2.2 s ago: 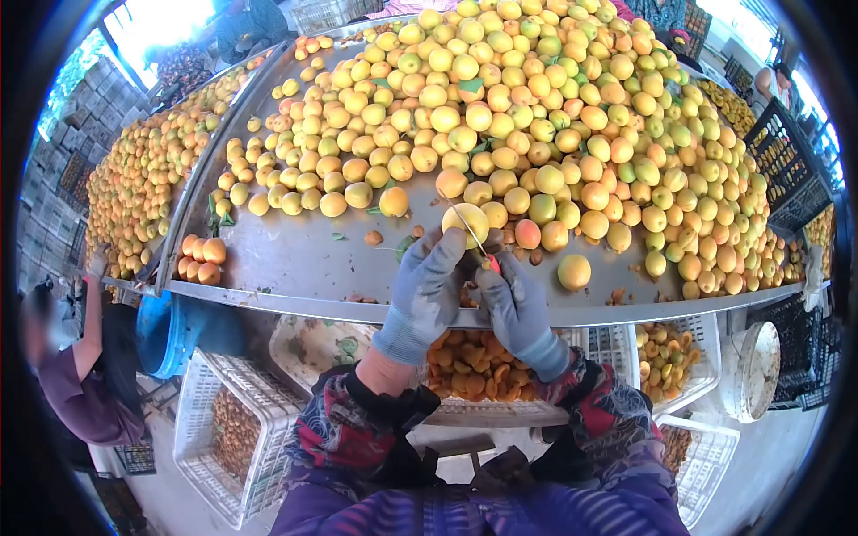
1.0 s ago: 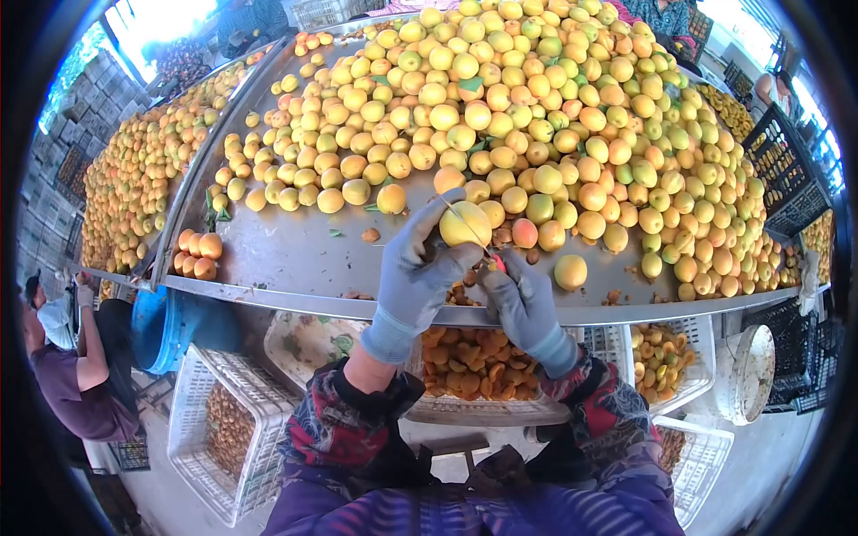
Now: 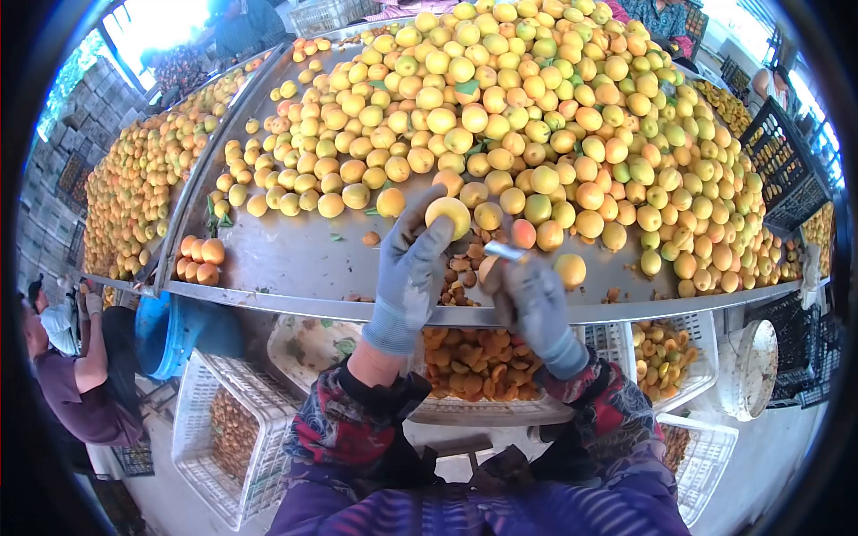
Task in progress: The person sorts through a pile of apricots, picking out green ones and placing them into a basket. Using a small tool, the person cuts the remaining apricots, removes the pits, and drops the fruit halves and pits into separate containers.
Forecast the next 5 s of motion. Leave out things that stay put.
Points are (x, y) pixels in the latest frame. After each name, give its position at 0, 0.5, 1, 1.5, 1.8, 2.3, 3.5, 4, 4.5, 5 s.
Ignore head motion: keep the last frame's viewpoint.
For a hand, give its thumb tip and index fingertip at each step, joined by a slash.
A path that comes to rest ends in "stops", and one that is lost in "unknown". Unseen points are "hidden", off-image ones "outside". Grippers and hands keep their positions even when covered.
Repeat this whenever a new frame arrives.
curved knife with red handle: (504, 251) (534, 226) (552, 215) (542, 218) (542, 222) (540, 219) (502, 265) (530, 226) (630, 201) (639, 214)
yellow apricot: (448, 218) (508, 251) (511, 252) (510, 258) (511, 266) (510, 254) (494, 263) (497, 261) (507, 266) (531, 283)
left hand: (446, 225)/(444, 190) (508, 258)/(507, 220) (472, 229)/(513, 241) (513, 248)/(509, 225) (510, 248)/(522, 233) (498, 237)/(509, 224) (506, 269)/(505, 253) (496, 244)/(501, 237) (515, 275)/(516, 242) (544, 290)/(543, 254)
right hand: (500, 273)/(491, 265) (514, 254)/(508, 234) (544, 233)/(525, 238) (530, 242)/(517, 236) (527, 256)/(515, 241) (521, 255)/(520, 235) (501, 294)/(526, 253) (512, 270)/(517, 243) (597, 224)/(588, 231) (621, 215)/(596, 219)

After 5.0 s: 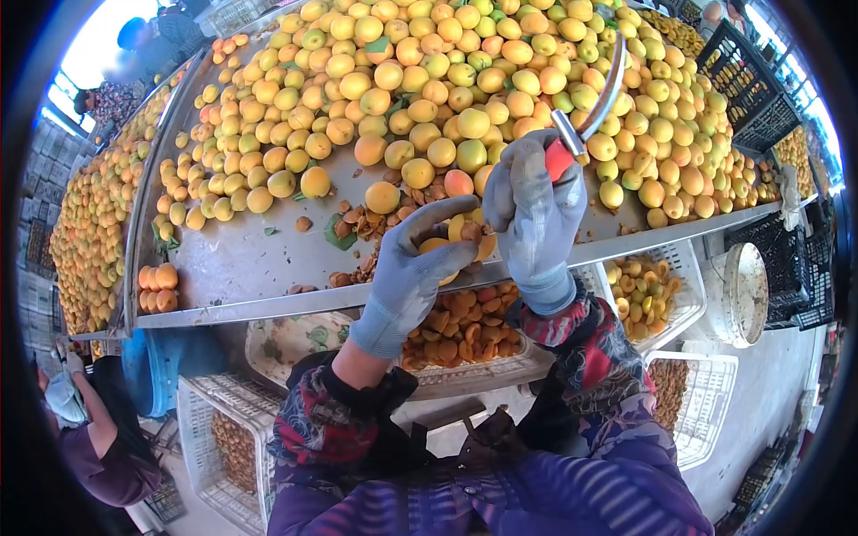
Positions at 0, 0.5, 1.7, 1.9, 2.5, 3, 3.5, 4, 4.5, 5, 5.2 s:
curved knife with red handle: (571, 138) (559, 151) (608, 166) (607, 157) (501, 178) (468, 200) (459, 206) (453, 200) (470, 194) (463, 215) (457, 220)
yellow-orange apricot: hidden hidden (525, 246) (460, 237) (445, 173) (441, 186) (429, 199) (429, 188) (416, 184) stops
left hand: (474, 248)/(471, 205) (480, 239)/(476, 197) (659, 249)/(668, 216) (457, 238)/(451, 202) (433, 188)/(429, 143) (455, 216)/(436, 158) (441, 210)/(430, 174) (443, 199)/(425, 164) (414, 198)/(412, 153) (420, 198)/(414, 155) (426, 206)/(412, 158)
right hand: (546, 142)/(518, 153) (560, 133)/(531, 155) (595, 153)/(577, 158) (593, 148)/(574, 154) (521, 187)/(492, 210) (481, 213)/(466, 230) (461, 220)/(441, 223) (455, 223)/(467, 202) (483, 204)/(473, 219) (464, 231)/(455, 224) (453, 235)/(455, 229)

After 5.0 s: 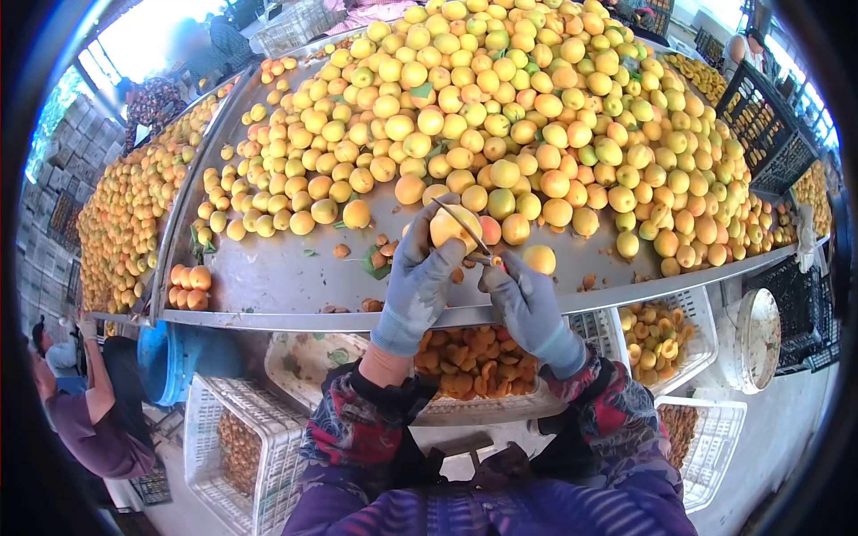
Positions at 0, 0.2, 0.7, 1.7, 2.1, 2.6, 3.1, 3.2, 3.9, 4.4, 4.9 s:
curved knife with red handle: (489, 259) (484, 262) (476, 255) (471, 261) (479, 256) (473, 257) (506, 219) (505, 222) (520, 211) (498, 228) (593, 222)
yellow-orange apricot: (454, 229) (453, 233) (453, 225) (449, 232) (443, 228) (451, 225) (492, 255) (489, 259) (483, 260) (470, 253) (457, 250)
left hand: (454, 241)/(451, 202) (459, 248)/(449, 205) (447, 240)/(448, 205) (452, 244)/(437, 200) (452, 241)/(438, 200) (444, 236)/(431, 194) (479, 258)/(484, 224) (474, 252)/(485, 228) (449, 254)/(474, 229) (450, 263)/(465, 219) (437, 239)/(465, 225)
right hand: (489, 272)/(482, 266) (480, 275)/(481, 270) (474, 274)/(481, 257) (473, 278)/(477, 257) (469, 274)/(480, 264) (471, 276)/(479, 260) (488, 252)/(488, 230) (484, 254)/(485, 234) (524, 235)/(499, 235) (480, 270)/(497, 236) (584, 245)/(576, 239)

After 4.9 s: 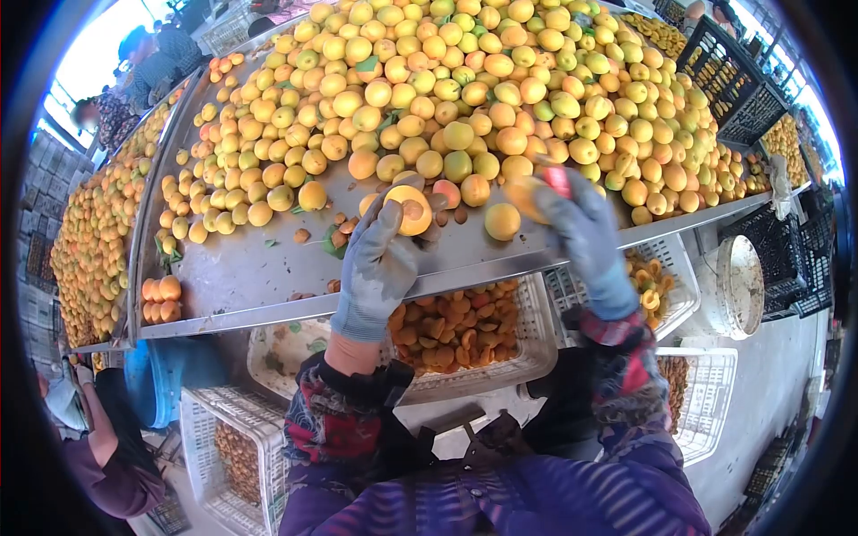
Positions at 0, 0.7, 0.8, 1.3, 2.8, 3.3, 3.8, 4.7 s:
curved knife with red handle: (552, 169) (605, 156) (577, 143) (564, 156) hidden (499, 175) (503, 169) (494, 183)
yellow-orange apricot: (408, 210) (435, 232) (440, 237) (462, 238) (659, 242) hidden hidden hidden
left hand: (389, 205)/(417, 187) (439, 249)/(443, 193) (445, 254)/(449, 199) (478, 260)/(472, 209) (669, 255)/(658, 192) (510, 171)/(523, 175) (500, 170)/(520, 183) (493, 185)/(508, 189)
right hand: (545, 193)/(536, 188) (591, 153)/(558, 161) (560, 143)/(516, 161) (570, 157)/(520, 176) (619, 183)/(586, 179) (507, 216)/(519, 195) (563, 27)/(580, 22) outside

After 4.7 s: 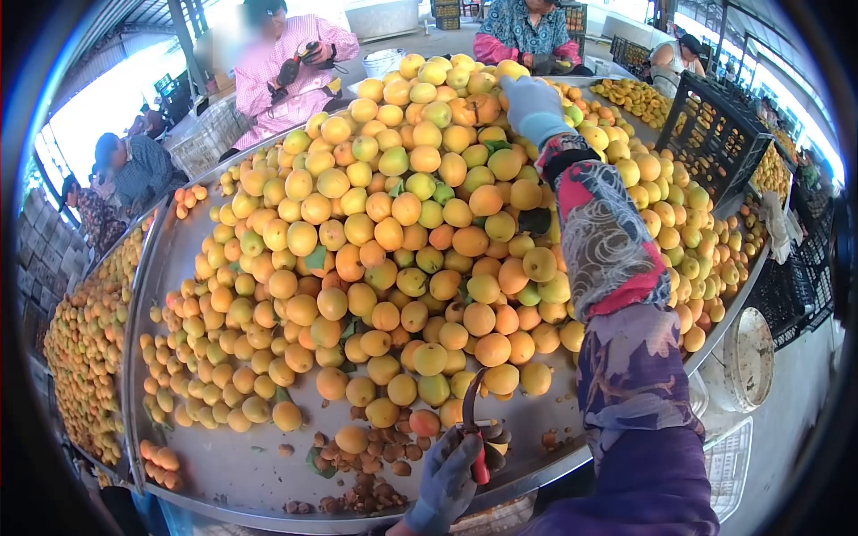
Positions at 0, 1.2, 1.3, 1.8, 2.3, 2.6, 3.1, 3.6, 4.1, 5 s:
curved knife with red handle: (472, 429) (460, 429) (457, 420) (464, 419) (469, 426) (469, 432) (469, 432) (470, 436) (479, 444) (463, 430)
blemished orange apricot: (511, 74) (538, 123) (585, 161) (782, 310) hidden hidden hidden hidden hidden hidden
large orange apricot: hidden hidden hidden hidden hidden hidden (469, 150) (437, 333) stops
left hand: (470, 439)/(489, 427) (455, 431)/(471, 420) (452, 428)/(472, 417) (450, 432)/(464, 429) (471, 434)/(489, 424) (466, 438)/(487, 424) (469, 440)/(488, 427) (470, 442)/(490, 429) (481, 449)/(498, 436) (463, 437)/(483, 425)
right hand: (515, 107)/(509, 84) (546, 145)/(532, 115) (602, 194)/(584, 164) (765, 330)/(759, 323) (573, 168)/(571, 154) (462, 112)/(469, 94) (471, 136)/(470, 121) (415, 120)/(420, 110) (404, 119)/(408, 106) (470, 184)/(469, 166)

